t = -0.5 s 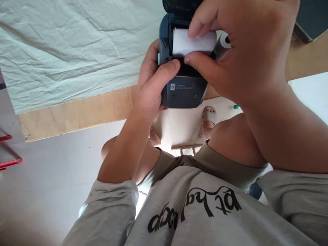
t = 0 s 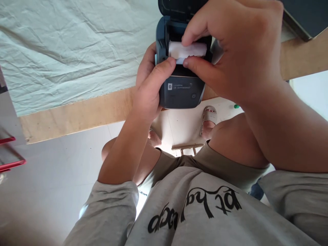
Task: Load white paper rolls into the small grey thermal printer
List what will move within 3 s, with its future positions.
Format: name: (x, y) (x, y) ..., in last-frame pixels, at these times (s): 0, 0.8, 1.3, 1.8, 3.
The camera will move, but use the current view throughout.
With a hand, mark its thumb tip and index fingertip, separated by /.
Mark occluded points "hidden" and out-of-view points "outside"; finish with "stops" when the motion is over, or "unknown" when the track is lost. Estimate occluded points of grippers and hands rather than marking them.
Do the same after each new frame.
small grey thermal printer: (183, 68) (180, 64) (186, 64) (188, 62) (182, 64)
white paper roll with wide black core: (188, 51) (182, 63) (188, 68) (192, 86) (185, 81)
left hand: (172, 54)/(176, 49) (167, 52)/(169, 29) (173, 48)/(164, 28) (185, 82)/(176, 26) (149, 43)/(168, 58)
right hand: (197, 56)/(191, 42) (208, 73)/(194, 60) unknown

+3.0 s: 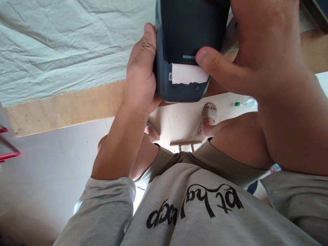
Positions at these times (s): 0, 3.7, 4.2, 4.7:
small grey thermal printer: (188, 51) (196, 49) stops
white paper roll with narrow core: hidden (237, 36) (236, 39) (235, 43)
white paper roll with wide black core: (189, 73) outside stops
left hand: (149, 22)/(171, 44) (169, 32)/(199, 28) (170, 31)/(203, 30) (172, 29)/(202, 32)
right hand: (251, 44)/(207, 1) (230, 57)/(232, 26) unknown

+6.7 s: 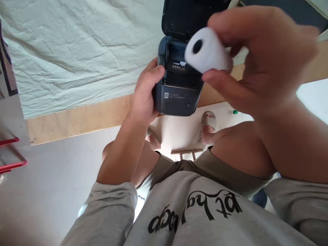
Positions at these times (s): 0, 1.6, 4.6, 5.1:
white paper roll with narrow core: (208, 52) (182, 97) hidden (214, 56)
left hand: (161, 64)/(178, 62) (176, 88)/(174, 47) (158, 62)/(165, 52) (162, 64)/(169, 51)
right hand: (208, 83)/(207, 33) (214, 67)/(213, 26) unknown

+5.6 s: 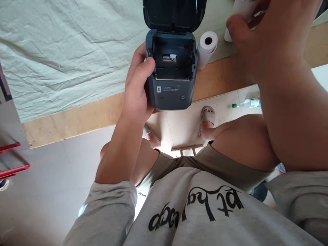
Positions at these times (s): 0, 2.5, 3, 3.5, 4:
white paper roll with wide black core: (241, 14) (170, 46) (160, 77) (171, 91) (160, 96)
left hand: (151, 57)/(161, 44) (161, 69)/(157, 42) (166, 80)/(157, 39) (166, 86)/(162, 39) (162, 69)/(159, 56)
right hand: (237, 24)/outside (183, 62)/(181, 38) (195, 81)/(195, 48) unknown

